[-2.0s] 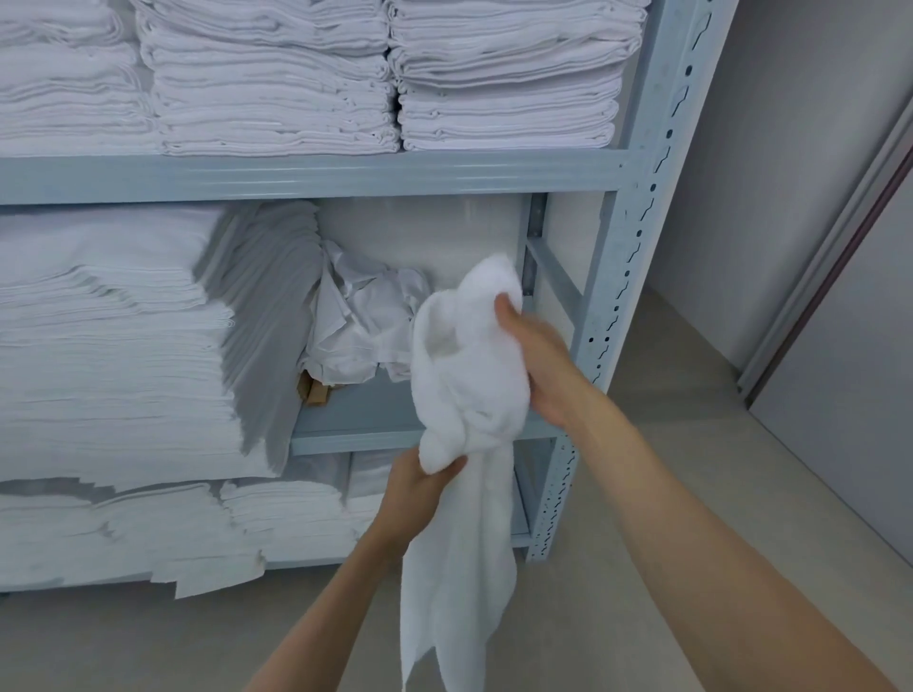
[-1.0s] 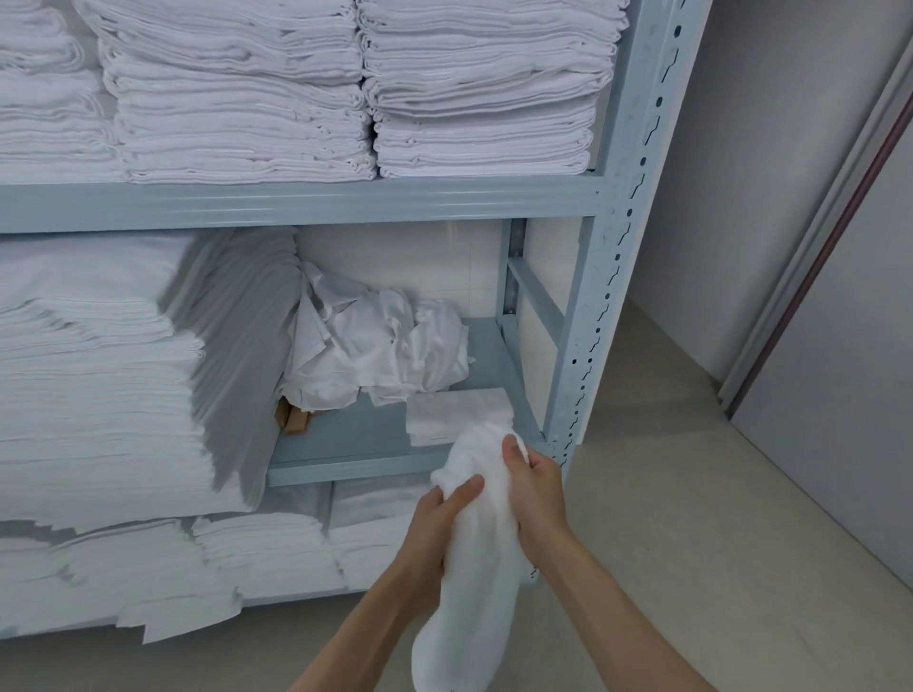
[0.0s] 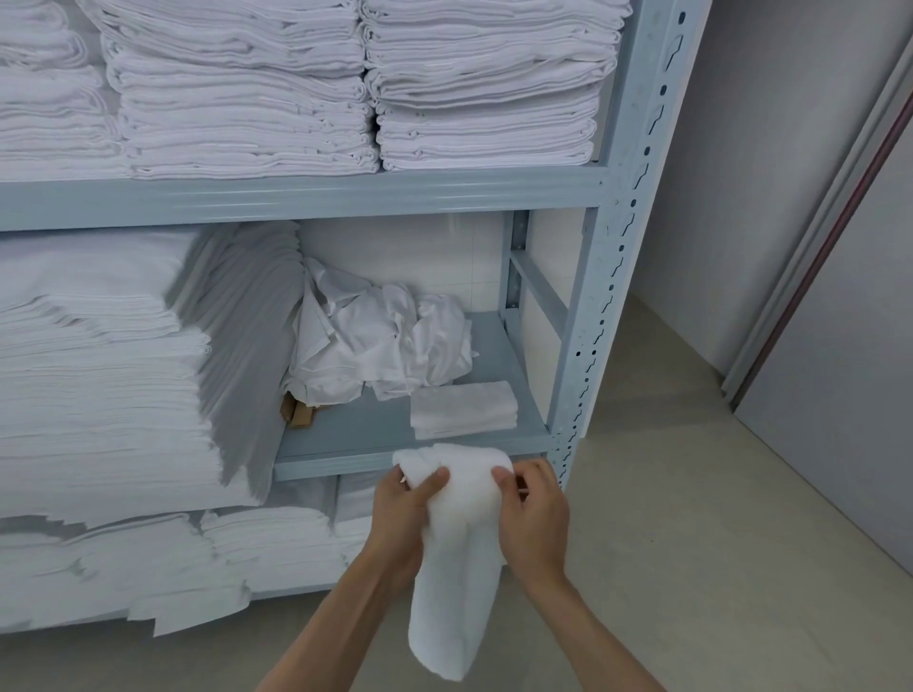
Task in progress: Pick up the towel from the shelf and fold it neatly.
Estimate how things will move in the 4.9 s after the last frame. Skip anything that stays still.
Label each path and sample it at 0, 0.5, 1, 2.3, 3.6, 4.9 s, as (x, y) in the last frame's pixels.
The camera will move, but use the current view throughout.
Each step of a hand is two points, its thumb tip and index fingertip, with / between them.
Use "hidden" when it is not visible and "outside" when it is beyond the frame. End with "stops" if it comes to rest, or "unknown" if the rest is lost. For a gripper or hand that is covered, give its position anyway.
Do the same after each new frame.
white towel: (456, 549) (457, 583) (453, 588) (373, 596) (375, 589) (382, 656)
left hand: (447, 479)/(443, 471) (361, 542)/(343, 498) (254, 577)/(256, 595) (186, 515)/(190, 498) (214, 520)/(198, 529) (294, 565)/(284, 581)
right hand: (500, 466)/(502, 486) (572, 453)/(544, 448) (582, 454)/(573, 441) (572, 481)/(580, 492) (526, 539)/(527, 512) (490, 538)/(498, 564)

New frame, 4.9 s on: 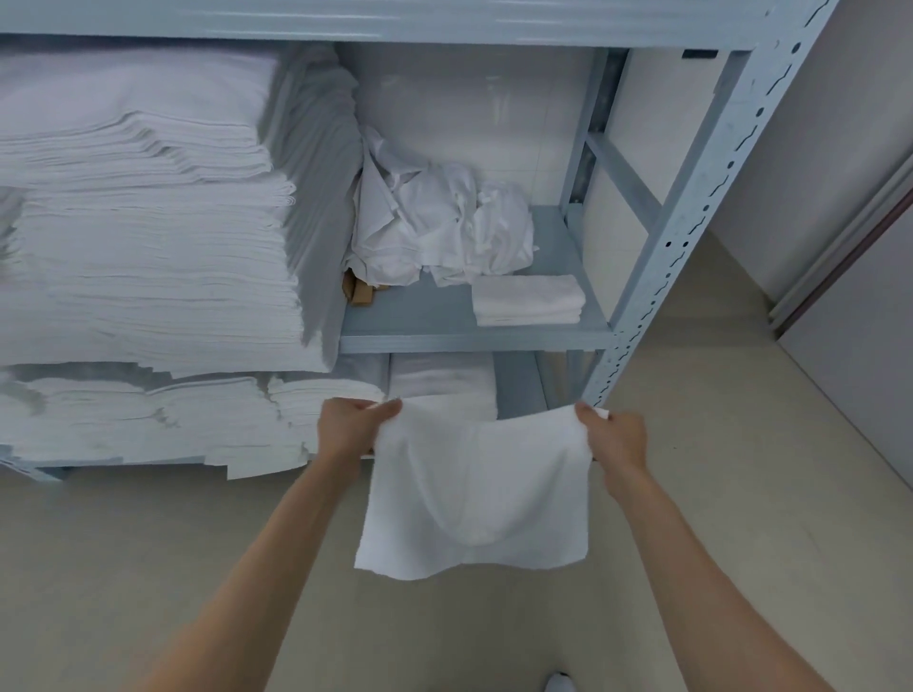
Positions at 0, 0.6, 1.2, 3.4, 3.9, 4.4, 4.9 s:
white towel: (478, 492) (479, 491) (524, 502) (612, 442) (626, 466) (662, 446) (656, 464)
left hand: (397, 409)/(387, 423) (478, 413)/(485, 415) (553, 437)/(544, 405) (538, 309)/(517, 306) (553, 370)/(593, 388) (627, 366)/(621, 368) (607, 381)/(600, 392)
right hand: (580, 405)/(584, 430) (509, 415)/(490, 437) (527, 406)/(554, 416) unknown

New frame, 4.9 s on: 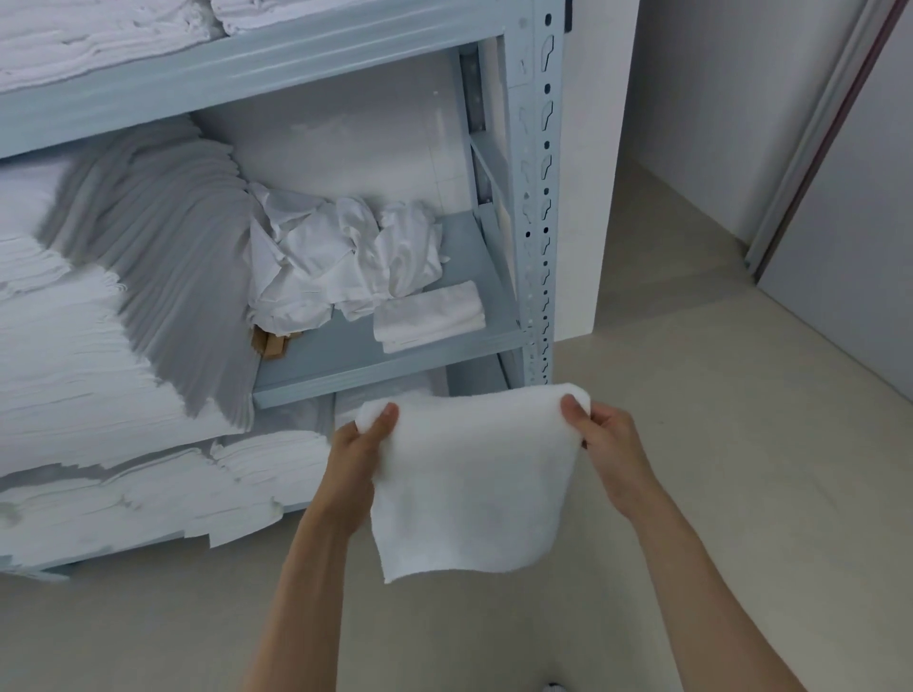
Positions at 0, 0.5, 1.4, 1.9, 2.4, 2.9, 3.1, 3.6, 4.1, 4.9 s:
white towel: (471, 482) (498, 490) (499, 493) (496, 456) (483, 413) (521, 426) (520, 452) (475, 370) (472, 368) (420, 337)
left hand: (398, 408)/(410, 418) (428, 420)/(400, 417) (440, 461)/(423, 456) (393, 349)/(398, 349) (366, 371)/(416, 372) (401, 374)/(446, 384) (453, 430)/(456, 422) (362, 335)/(364, 308) (346, 349)/(392, 351) (366, 329)/(365, 341)
right hand: (561, 396)/(555, 425) (586, 402)/(591, 436) (561, 458)/(568, 456) (581, 419)/(562, 425) (542, 398)/(537, 405) (573, 392)/(557, 398) (590, 377)/(567, 395) (574, 325)/(555, 295) (557, 354)/(541, 340) (457, 321)/(463, 319)

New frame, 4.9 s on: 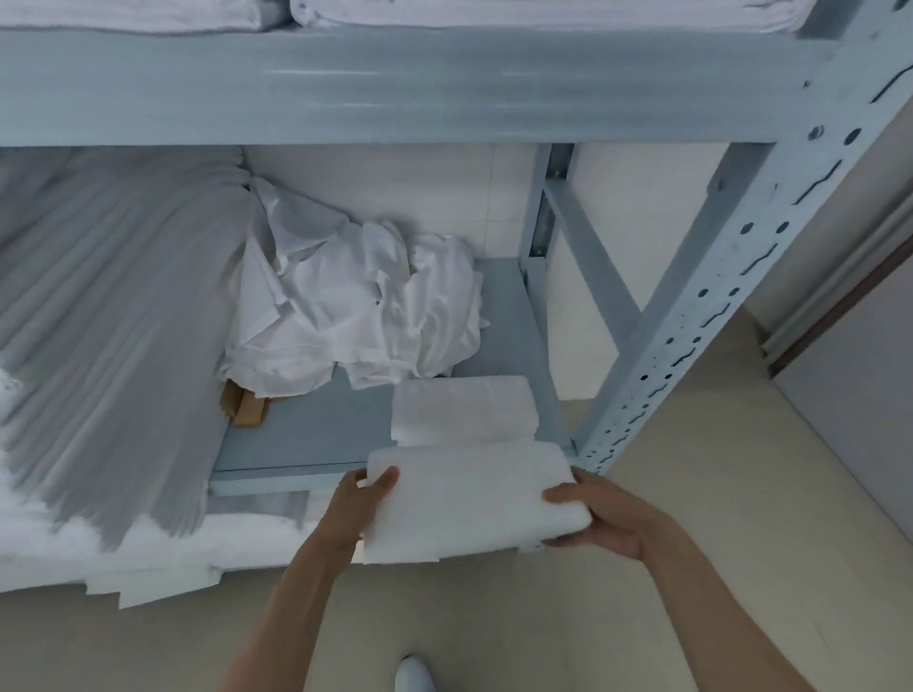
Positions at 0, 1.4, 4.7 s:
white towel: (474, 499) (476, 383) (482, 435)
white towel: (435, 307) (435, 307) (368, 430)
left hand: (398, 472)/(387, 473) (431, 369)/(421, 356) (163, 496)/(176, 470)
right hand: (537, 501)/(535, 478) (480, 356)/(479, 344) (402, 351)/(400, 370)

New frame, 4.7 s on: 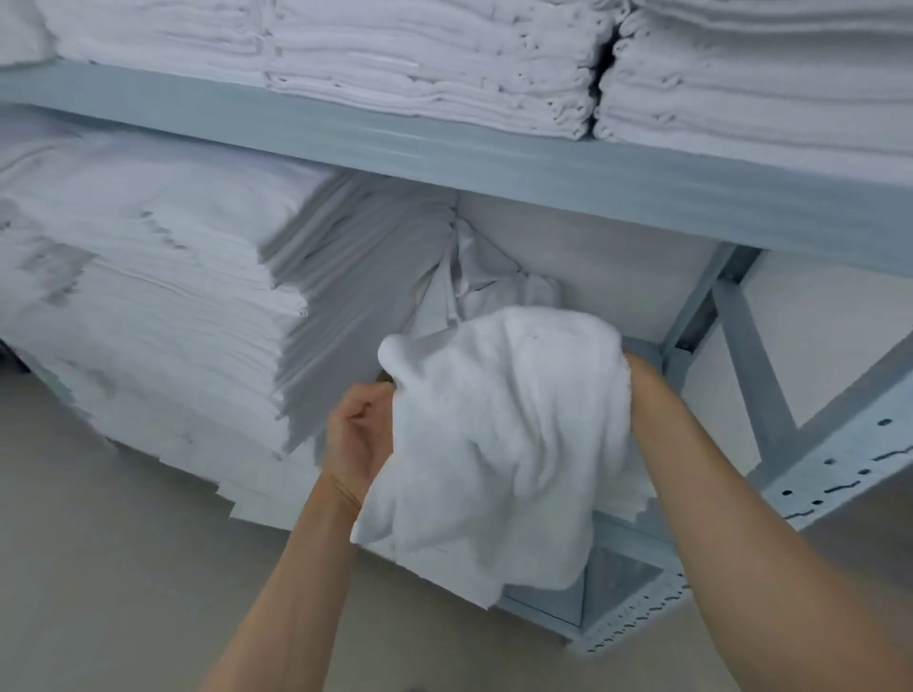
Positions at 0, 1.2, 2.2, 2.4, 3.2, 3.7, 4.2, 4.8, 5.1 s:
white towel: (499, 435) (462, 607) (343, 656) (349, 652) (428, 673) (453, 671) (477, 680) (487, 662) (478, 654)
left hand: (421, 396)/(421, 387) (258, 498)/(333, 494) (180, 489)/(176, 486) (180, 498)/(162, 505) (255, 547)/(271, 497) (298, 542)/(301, 501) (316, 525)/(320, 489) (335, 490)/(326, 496) (347, 487)/(326, 493)
right hand: (572, 371)/(573, 382) (696, 576)/(596, 572) (623, 587)/(640, 653) (623, 572)/(628, 587) (675, 649)/(681, 613) outside/(697, 670) (755, 683)/(765, 648) outside (772, 663)/outside

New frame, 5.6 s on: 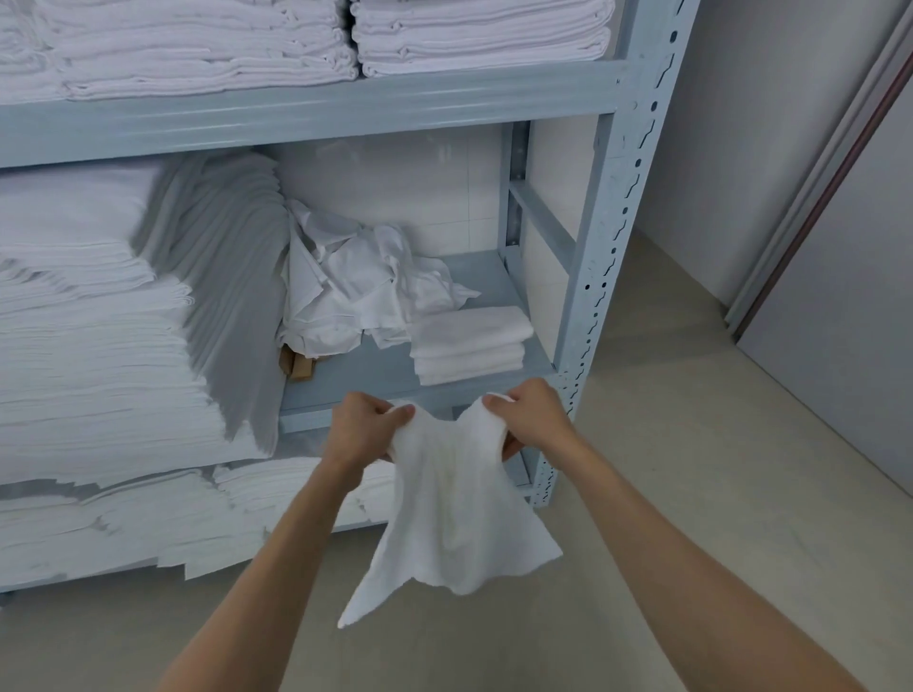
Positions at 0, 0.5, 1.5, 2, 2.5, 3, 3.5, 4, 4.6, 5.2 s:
white towel: (454, 499) (472, 521) (466, 529) (472, 484) (451, 496) (419, 501) (483, 422) (477, 457) (451, 461) (453, 464)
left hand: (409, 413)/(405, 433) (432, 447)/(445, 457) (446, 455)/(468, 442) (384, 448)/(400, 437) (424, 420)/(437, 399) (376, 453)/(357, 426) (444, 449)/(438, 435) (463, 403)/(467, 408) (399, 402)/(397, 414) (408, 447)/(404, 400)
right hand: (487, 401)/(497, 427) (460, 433)/(464, 461) (538, 481)/(560, 475) (568, 416)/(555, 421) (453, 453)/(462, 405) (391, 411)/(382, 403) (440, 306)/(430, 293) (542, 357)/(564, 350) (555, 411)/(538, 434) (509, 438)/(509, 390)

